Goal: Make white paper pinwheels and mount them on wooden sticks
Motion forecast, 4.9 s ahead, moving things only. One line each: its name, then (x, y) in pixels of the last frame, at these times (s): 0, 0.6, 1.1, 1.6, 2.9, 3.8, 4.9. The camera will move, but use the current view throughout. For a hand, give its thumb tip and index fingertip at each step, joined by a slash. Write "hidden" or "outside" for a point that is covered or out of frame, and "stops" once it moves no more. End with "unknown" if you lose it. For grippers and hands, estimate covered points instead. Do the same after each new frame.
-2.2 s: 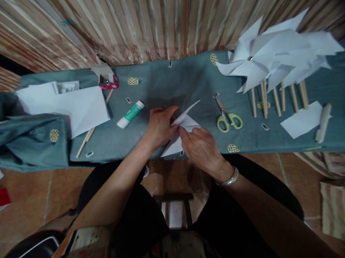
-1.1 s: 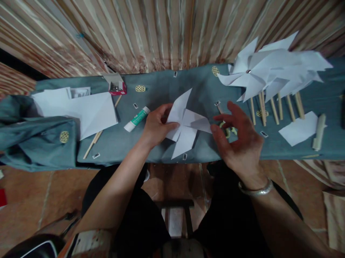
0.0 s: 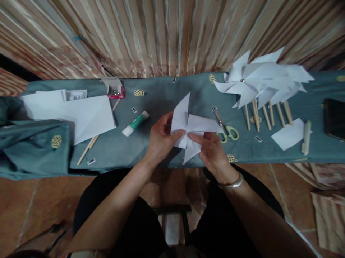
white paper pinwheel: (187, 133) (189, 134) (189, 133) (189, 130) (170, 127) (179, 133) (185, 137)
left hand: (187, 131)/(179, 114) (191, 134)/(186, 129) (189, 132)/(184, 129) (188, 131)/(183, 126) (168, 129)/(166, 123) (179, 134)/(176, 129) (185, 137)/(181, 131)
right hand: (187, 133)/(189, 129) (190, 134)/(192, 128) (191, 133)/(194, 127) (193, 131)/(194, 125) (187, 123)/(188, 118) (188, 137)/(184, 133) (192, 137)/(192, 141)

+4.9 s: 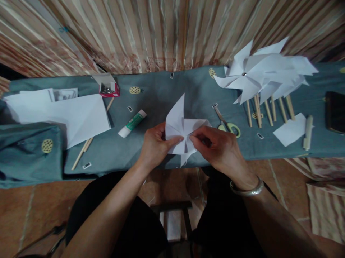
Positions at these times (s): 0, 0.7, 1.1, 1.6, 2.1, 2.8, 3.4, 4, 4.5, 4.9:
white paper pinwheel: (185, 138) (186, 138) (185, 137) (186, 137) (186, 137) (182, 134) (152, 126) (112, 129) (98, 133) (98, 133)
left hand: (186, 138)/(181, 131) (185, 137)/(181, 132) (185, 137)/(182, 132) (185, 137)/(182, 131) (185, 137)/(181, 133) (183, 135)/(179, 130) (151, 129)/(149, 125) (109, 131)/(111, 125) (93, 135)/(98, 131) (93, 135)/(99, 131)
right hand: (193, 137)/(193, 141) (192, 138)/(194, 143) (191, 138)/(194, 141) (192, 138)/(194, 141) (192, 138)/(194, 142) (194, 137)/(194, 139) (208, 99)/(208, 100) (102, 86)/(107, 92) (104, 92)/(108, 93) (103, 89)/(106, 91)

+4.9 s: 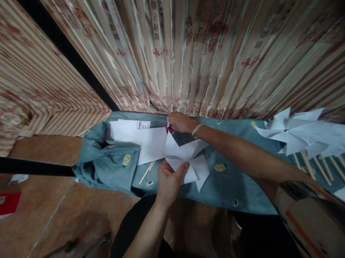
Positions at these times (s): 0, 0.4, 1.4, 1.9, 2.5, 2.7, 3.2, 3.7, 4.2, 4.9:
white paper pinwheel: (189, 160) (189, 161) (188, 161) (188, 161) (188, 161) (188, 161) (191, 160) (220, 162) (233, 165) (234, 166)
left hand: (190, 162)/(185, 158) (191, 162)/(185, 158) (189, 162)/(184, 157) (190, 162)/(183, 157) (190, 162)/(183, 158) (190, 162)/(184, 157) (196, 162)/(188, 156) (227, 165)/(215, 157) (236, 168)/(227, 159) (237, 169)/(228, 160)
right hand: (172, 124)/(171, 124) (171, 124)/(170, 124) (173, 125)/(172, 126) (172, 126)/(172, 126) (173, 125)/(171, 126) (173, 124)/(172, 126) (217, 121)/(212, 122) (243, 170)/(234, 166) (243, 171)/(238, 169) (247, 173)/(241, 173)

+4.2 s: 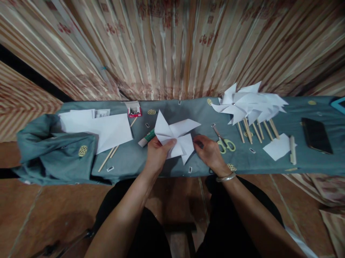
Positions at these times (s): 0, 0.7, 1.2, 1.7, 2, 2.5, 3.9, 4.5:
white paper pinwheel: (177, 138) (178, 139) (189, 142) (200, 143) (201, 143) (201, 144) (201, 146) (200, 146)
left hand: (178, 140)/(174, 134) (178, 141)/(174, 135) (189, 143)/(185, 139) (202, 143)/(196, 139) (204, 144)/(198, 141) (205, 145)/(197, 140) (207, 148)/(198, 142) (202, 148)/(197, 144)
right hand: (196, 144)/(192, 143) (199, 145)/(194, 147) (200, 150)/(201, 152) (202, 147)/(203, 148) stops

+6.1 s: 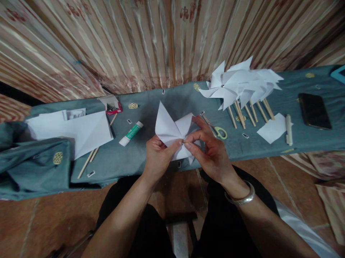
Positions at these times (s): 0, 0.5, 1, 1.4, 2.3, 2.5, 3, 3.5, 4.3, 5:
white paper pinwheel: (182, 140) (182, 140) (183, 140) (183, 141) (183, 139) (181, 138) (182, 144) (180, 144) (180, 147) (178, 148)
left hand: (185, 141)/(179, 136) (185, 140)/(180, 137) (185, 141)/(180, 136) (187, 142)/(180, 137) (184, 140)/(180, 136) (181, 139)/(177, 132) (184, 146)/(178, 139) (182, 145)/(177, 141) (181, 148)/(175, 147) (181, 149)/(175, 150)
right hand: (185, 143)/(186, 145) (186, 143)/(186, 145) (187, 144)/(187, 144) (186, 143)/(187, 145) (190, 142)/(193, 133) (205, 128)/(207, 116) (183, 146)/(183, 142) (181, 145)/(179, 140) (180, 148)/(178, 143) (179, 150)/(177, 145)

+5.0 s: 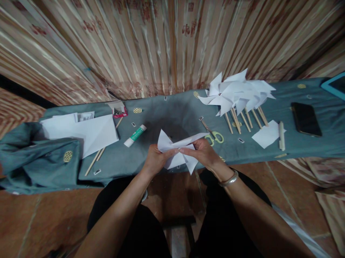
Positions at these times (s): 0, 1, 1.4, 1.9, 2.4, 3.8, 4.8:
white paper pinwheel: (178, 150) (178, 149) (179, 149) (179, 150) (178, 150) (177, 146) (170, 151)
right hand: (179, 151)/(177, 147) (178, 151)/(176, 146) (179, 150)/(177, 146) (179, 150)/(176, 147) (178, 151)/(175, 149) (179, 146)/(175, 144) (169, 152)/(168, 148)

